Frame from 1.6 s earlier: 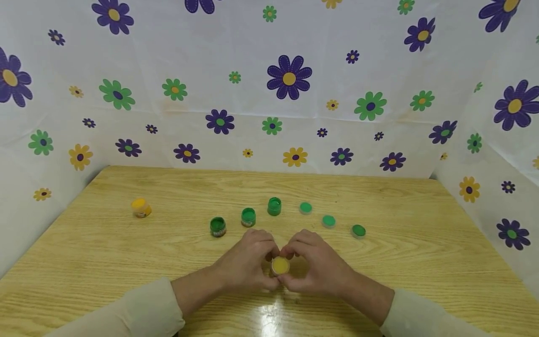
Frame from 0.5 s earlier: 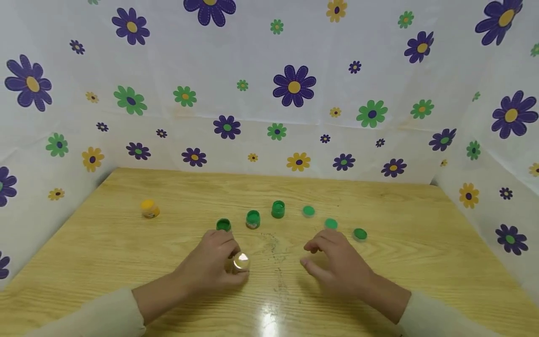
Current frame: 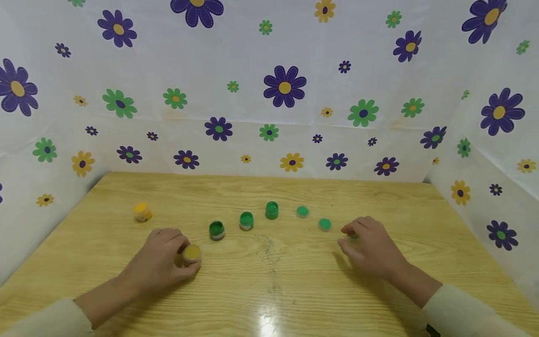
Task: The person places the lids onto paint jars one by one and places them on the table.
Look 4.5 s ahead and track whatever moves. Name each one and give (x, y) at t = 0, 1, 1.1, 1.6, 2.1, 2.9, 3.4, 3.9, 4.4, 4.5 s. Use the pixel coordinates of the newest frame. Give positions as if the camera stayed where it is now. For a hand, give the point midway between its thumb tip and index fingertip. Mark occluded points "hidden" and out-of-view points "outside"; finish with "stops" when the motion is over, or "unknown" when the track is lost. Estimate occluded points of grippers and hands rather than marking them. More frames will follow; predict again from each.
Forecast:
mustard-yellow paint jar with lid: (192, 255) hidden hidden (158, 225) stops
dark green paint jar: (216, 230) (216, 230) (216, 230) (216, 230) (216, 230) (236, 246) (263, 253) (278, 256) stops
dark green jar lid: (354, 234) (354, 234) (354, 234) (354, 233) (354, 233) (326, 240) (301, 247) (293, 243) stops
left hand: (191, 254) (183, 228) (194, 231) (208, 231) (213, 231) (231, 246) (254, 254) (266, 256) (272, 254) (273, 255)
right hand: (328, 234) (341, 229) (340, 229) (339, 229) (338, 229) (311, 237) (288, 244) (280, 239) stops

